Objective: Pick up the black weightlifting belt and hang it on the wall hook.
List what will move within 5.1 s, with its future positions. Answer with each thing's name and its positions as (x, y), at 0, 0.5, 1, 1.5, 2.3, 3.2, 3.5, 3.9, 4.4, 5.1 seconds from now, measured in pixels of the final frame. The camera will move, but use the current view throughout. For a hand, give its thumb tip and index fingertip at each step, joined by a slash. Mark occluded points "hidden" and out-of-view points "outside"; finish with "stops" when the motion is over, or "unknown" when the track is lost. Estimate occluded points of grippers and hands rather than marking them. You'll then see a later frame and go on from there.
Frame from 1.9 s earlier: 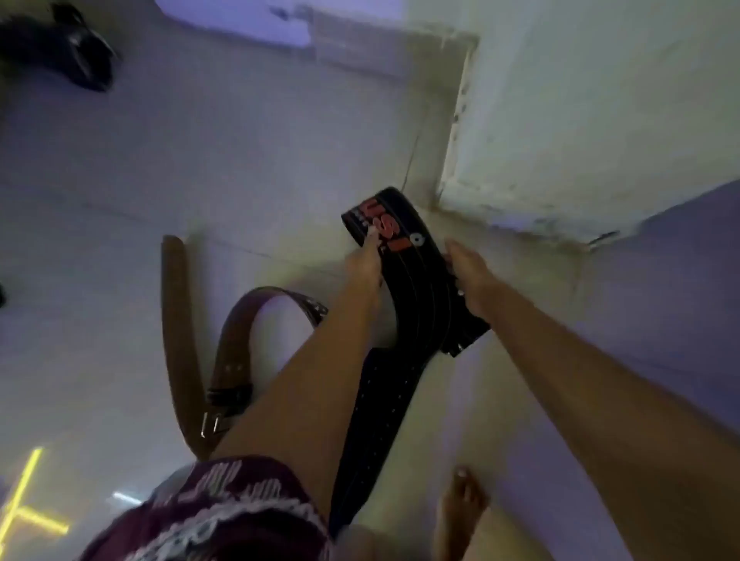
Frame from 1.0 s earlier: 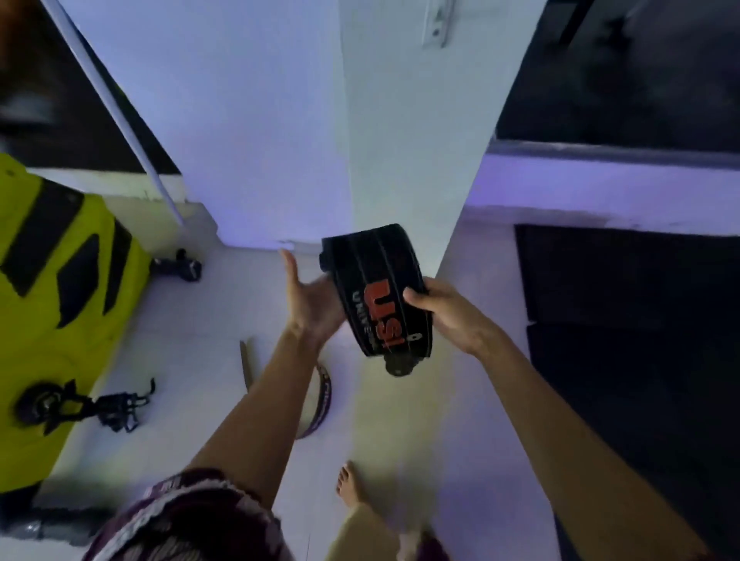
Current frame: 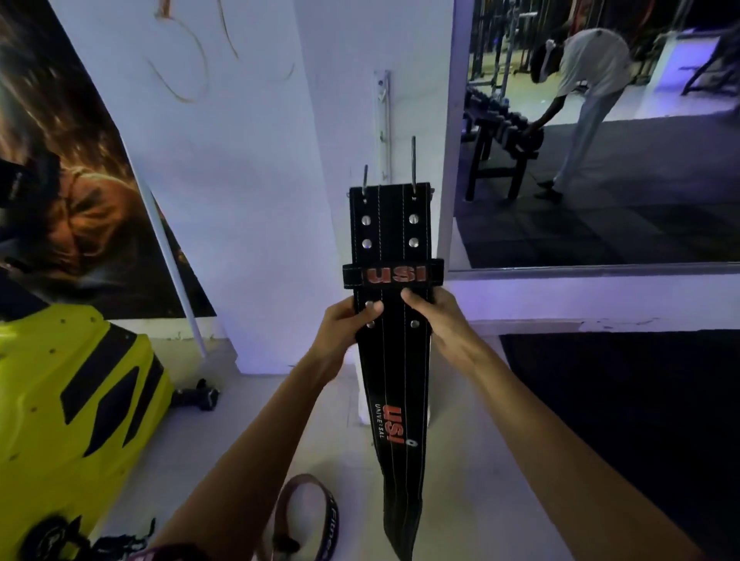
black USI weightlifting belt: (395, 387) (389, 319) (378, 343) (388, 343) (400, 338) (397, 338) (396, 346) (398, 356) (391, 361) (384, 342)
left hand: (380, 306)/(388, 305) (373, 315)/(376, 311) (378, 262)/(380, 240) (386, 152)/(386, 148) (402, 184)/(411, 177) (381, 155)/(396, 166) (386, 163)/(393, 174) (385, 169)/(392, 177) (386, 217)/(392, 200) (344, 101)/(368, 103)
right hand: (398, 292)/(393, 283) (396, 187)/(397, 180) (392, 176)/(398, 167) (406, 292)/(404, 273) (422, 153)/(426, 167) (417, 162)/(414, 170) (418, 287)/(415, 278) (415, 272)/(418, 266) (459, 81)/(447, 126) (429, 95)/(391, 109)

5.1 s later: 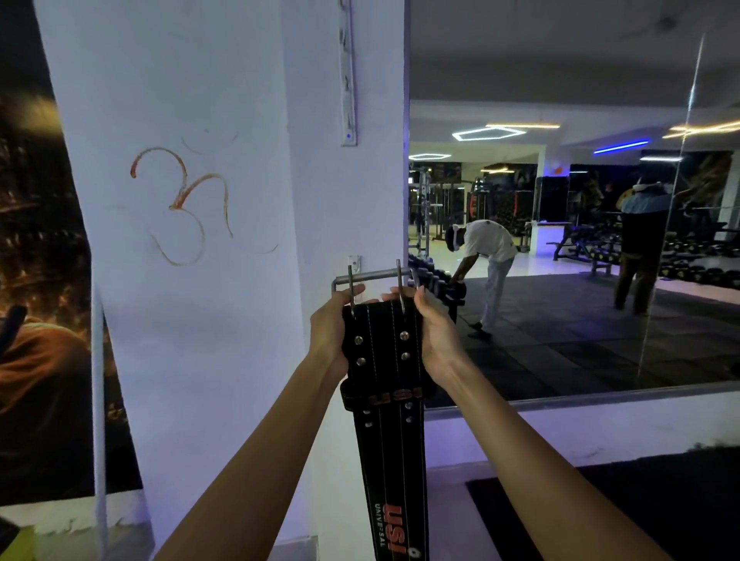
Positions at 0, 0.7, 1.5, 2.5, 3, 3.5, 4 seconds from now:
black USI weightlifting belt: (395, 480) (386, 471) (306, 361) (349, 203) (347, 199) (339, 234) (344, 260)
left hand: (356, 290)/(371, 291) (331, 287)/(347, 306) (318, 224)/(328, 249) (330, 93)/(332, 97) (337, 93)/(329, 98) (337, 210)/(342, 220) (343, 300)/(349, 303)
right hand: (413, 289)/(391, 298) (397, 281)/(379, 305) (382, 230)/(363, 247) (368, 98)/(361, 111) (359, 89)/(367, 107) (365, 212)/(362, 205) (375, 293)/(371, 293)

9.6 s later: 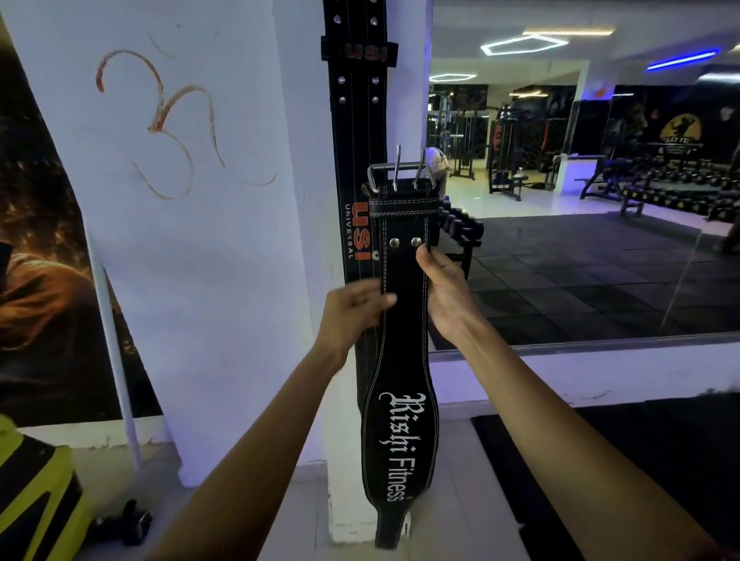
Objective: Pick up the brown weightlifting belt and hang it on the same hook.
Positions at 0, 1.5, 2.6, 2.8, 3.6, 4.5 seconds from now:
brown and black Rishi Fitness weightlifting belt: (401, 416) (390, 434) (356, 340) (353, 266) (362, 72) (361, 103)
left hand: (393, 304)/(390, 291) (361, 214)/(377, 245) (331, 130)/(360, 151) (315, 60)/(343, 111) outside outside
right hand: (413, 248)/(398, 246) (392, 253)/(379, 256) (398, 134)/(381, 183) (385, 60)/(368, 116) outside outside

